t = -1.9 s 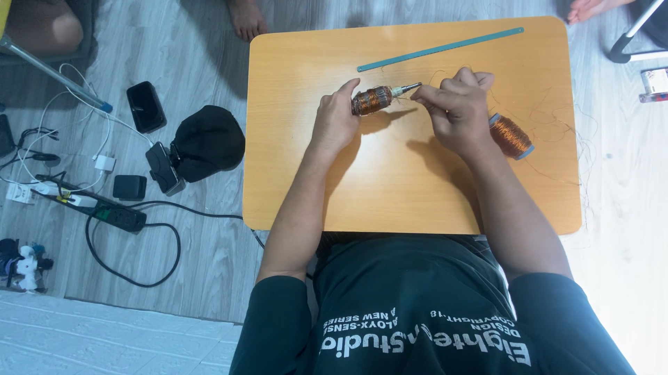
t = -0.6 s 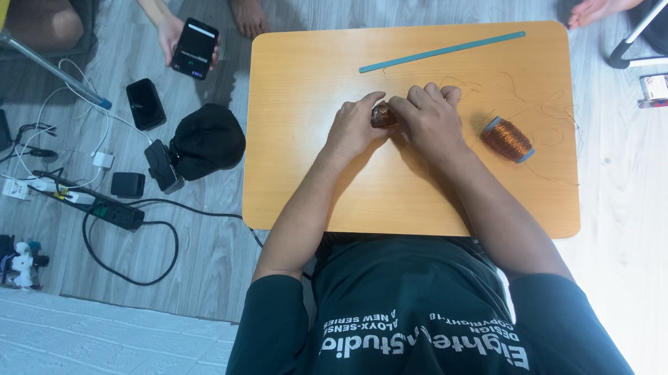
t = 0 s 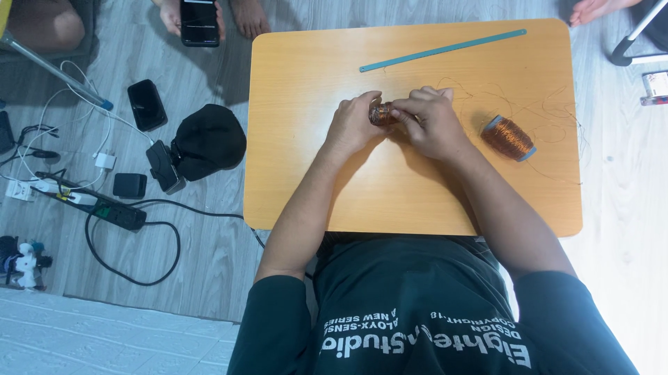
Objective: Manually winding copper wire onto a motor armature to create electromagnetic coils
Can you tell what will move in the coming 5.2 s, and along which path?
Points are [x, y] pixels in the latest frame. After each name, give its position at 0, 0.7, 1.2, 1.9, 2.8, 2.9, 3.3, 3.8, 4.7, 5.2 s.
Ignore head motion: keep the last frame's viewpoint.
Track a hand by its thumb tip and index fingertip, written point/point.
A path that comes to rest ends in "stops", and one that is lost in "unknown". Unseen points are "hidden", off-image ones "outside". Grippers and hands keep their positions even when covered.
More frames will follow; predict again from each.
copper-wound motor armature: [385, 115] [387, 93] [388, 93] [375, 82] [387, 86] [389, 86] [393, 94] [387, 90] [344, 66] [359, 68]
thin copper wire strand: [447, 83] [408, 104] [413, 94] [425, 77] [406, 89] [411, 88] [419, 84] [421, 82] [482, 64] [487, 61]
left hand: [390, 132]/[380, 94] [401, 118]/[393, 107] [405, 115]/[396, 106] [396, 102]/[390, 84] [406, 110]/[392, 101] [408, 113]/[395, 103] [410, 120]/[397, 108] [411, 110]/[399, 99] [362, 81]/[359, 66] [379, 83]/[367, 74]
right hand: [392, 112]/[388, 112] [399, 102]/[398, 103] [415, 92]/[416, 99] [432, 78]/[428, 87] [406, 90]/[405, 94] [412, 88]/[410, 91] [417, 83]/[416, 86] [423, 80]/[421, 83] [650, 43]/[643, 60] unknown

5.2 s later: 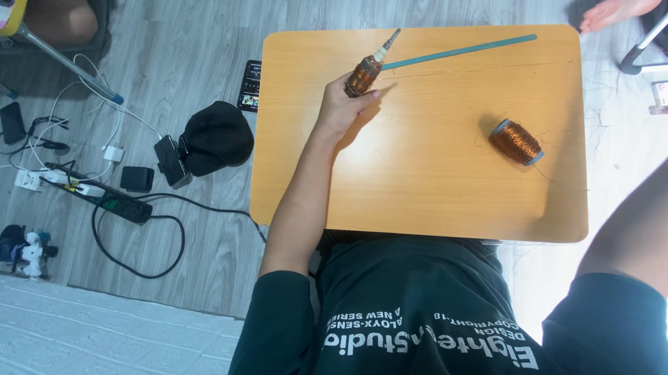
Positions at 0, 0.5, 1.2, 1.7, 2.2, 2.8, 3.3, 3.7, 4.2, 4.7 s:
copper-wound motor armature: [365, 75] [372, 77] [388, 96] [367, 74] [384, 99] [378, 85] [348, 67] [339, 69] [382, 86] [394, 101]
thin copper wire strand: [495, 70] [501, 67] [426, 83] [444, 71] [487, 60] [485, 70] [480, 77] [480, 78] [488, 84] [406, 114]
left hand: [386, 91]/[374, 82] [386, 95]/[377, 73] [397, 118]/[390, 82] [387, 101]/[378, 75] [392, 116]/[394, 78] [387, 103]/[379, 73] [373, 91]/[374, 61] [371, 96]/[368, 55] [392, 110]/[378, 63] [381, 117]/[380, 58]

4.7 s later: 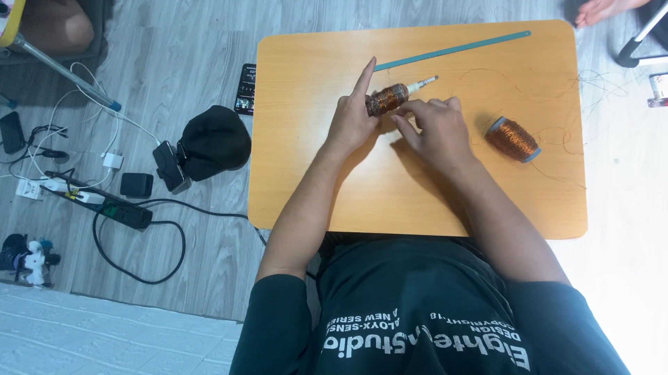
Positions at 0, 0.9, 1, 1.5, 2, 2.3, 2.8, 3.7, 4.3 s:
copper-wound motor armature: [389, 99] [371, 82] [371, 83] [367, 79] [373, 84] [380, 87] [386, 97] [369, 80] [375, 85]
thin copper wire strand: [402, 112] [425, 106] [424, 106] [427, 82] [414, 78] [398, 99] [406, 102] [438, 87] [411, 81]
left hand: [378, 116]/[375, 57] [387, 111]/[372, 63] [374, 110]/[370, 62] [374, 106]/[373, 69] [376, 108]/[373, 69] [380, 111]/[377, 67] [371, 117]/[380, 68] [365, 104]/[359, 61] [381, 113]/[380, 75]
right hand: [396, 118]/[401, 114] [433, 112]/[437, 116] [437, 110]/[439, 113] [439, 85]/[442, 81] [429, 96]/[419, 91] [389, 119]/[394, 96] [407, 109]/[402, 106] [455, 81]/[451, 89] [401, 110]/[393, 95]

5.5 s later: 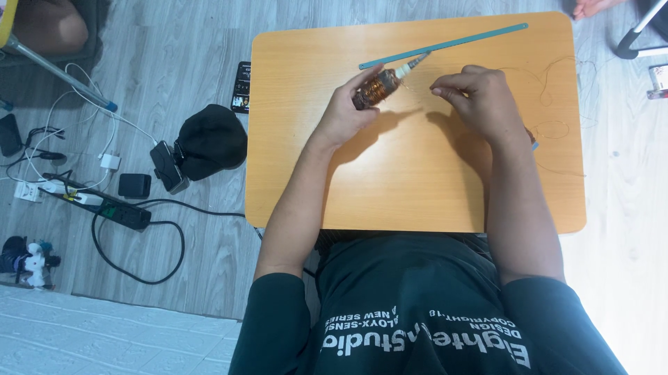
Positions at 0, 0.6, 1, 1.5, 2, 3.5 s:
copper-wound motor armature: [378, 89] [372, 82] [377, 87] [380, 89] [388, 103] [378, 89]
thin copper wire strand: [428, 91] [431, 69] [394, 97] [398, 100] [442, 64] [402, 93]
left hand: [375, 116]/[382, 66] [365, 110]/[370, 62] [373, 111]/[377, 65] [370, 113]/[377, 65] [372, 124]/[393, 75] [375, 110]/[368, 59]
right hand: [437, 89]/[434, 87] [451, 68]/[450, 50] [387, 100]/[390, 89] [405, 107]/[400, 100] [448, 66]/[445, 62] [403, 96]/[403, 99]

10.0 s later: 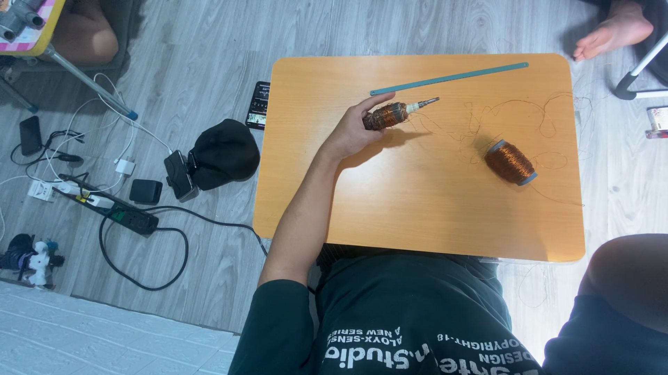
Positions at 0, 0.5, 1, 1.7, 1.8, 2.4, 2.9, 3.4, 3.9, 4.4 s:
copper-wound motor armature: [388, 116] [389, 115] [387, 113] [379, 103] [379, 101] [382, 100] [394, 116] [378, 98] [380, 102] [386, 110]
thin copper wire strand: [459, 123] [459, 123] [459, 123] [413, 116] [414, 115] [419, 101] [429, 107] [437, 112] [416, 108] [421, 113]
left hand: [381, 137]/[393, 94] [383, 136]/[394, 95] [382, 133]/[394, 94] [387, 119]/[375, 99] [385, 116]/[374, 100] [387, 110]/[377, 100] [400, 133]/[389, 113] [380, 114]/[371, 101] [382, 113]/[375, 102] [389, 123]/[381, 110]

